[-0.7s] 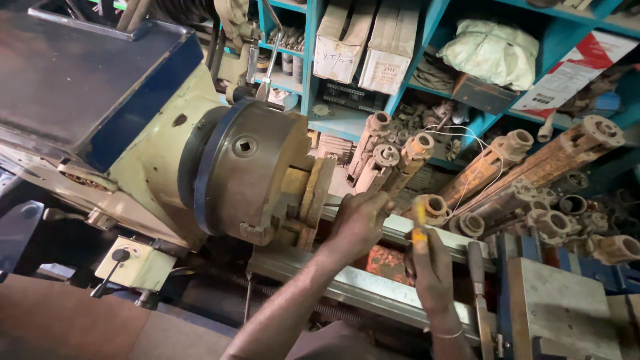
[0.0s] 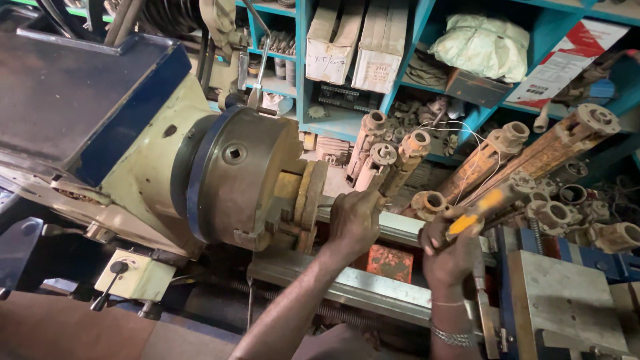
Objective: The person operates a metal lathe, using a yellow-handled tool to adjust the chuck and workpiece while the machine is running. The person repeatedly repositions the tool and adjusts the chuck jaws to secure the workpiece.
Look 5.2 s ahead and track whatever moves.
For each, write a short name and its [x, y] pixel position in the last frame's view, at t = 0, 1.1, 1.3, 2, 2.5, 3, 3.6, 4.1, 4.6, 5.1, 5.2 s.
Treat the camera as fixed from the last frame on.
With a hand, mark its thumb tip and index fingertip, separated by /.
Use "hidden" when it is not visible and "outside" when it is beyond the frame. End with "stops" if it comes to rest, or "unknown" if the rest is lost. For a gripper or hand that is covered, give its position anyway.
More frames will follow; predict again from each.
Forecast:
yellow-handled hammer: [474, 213] [398, 206] [490, 212] [474, 218] [431, 218] [398, 214] [421, 219] [443, 221] [403, 214] [471, 208] [395, 206]
right hand: [468, 224]/[440, 220] [427, 217]/[426, 206] [467, 216]/[450, 217] [449, 224]/[435, 213] [422, 222]/[416, 216] [413, 224]/[405, 227] [432, 225]/[415, 221] [431, 228]/[417, 225] [407, 224]/[402, 222] [441, 210]/[425, 210] [399, 215]/[399, 213]

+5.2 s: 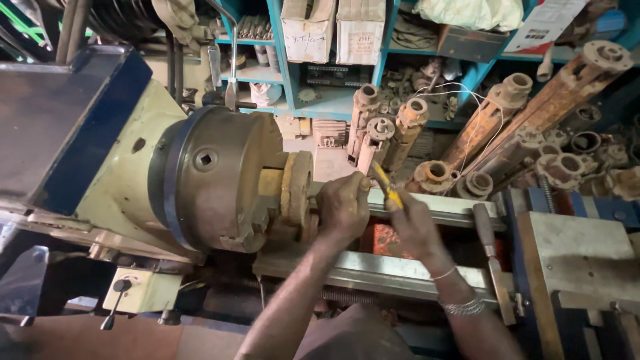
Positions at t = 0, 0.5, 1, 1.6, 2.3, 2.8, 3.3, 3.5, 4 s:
yellow-handled hammer: [388, 190] [474, 165] [410, 175] [426, 173] [454, 172] [390, 191] [480, 186] [406, 194] [452, 195]
right hand: [393, 199]/[393, 197] [405, 198]/[403, 186] [407, 192]/[398, 191] [424, 177]/[412, 179] [429, 187]/[419, 183] [391, 209]/[397, 204] [439, 198]/[428, 196] [401, 207]/[402, 198] [432, 206]/[428, 193]

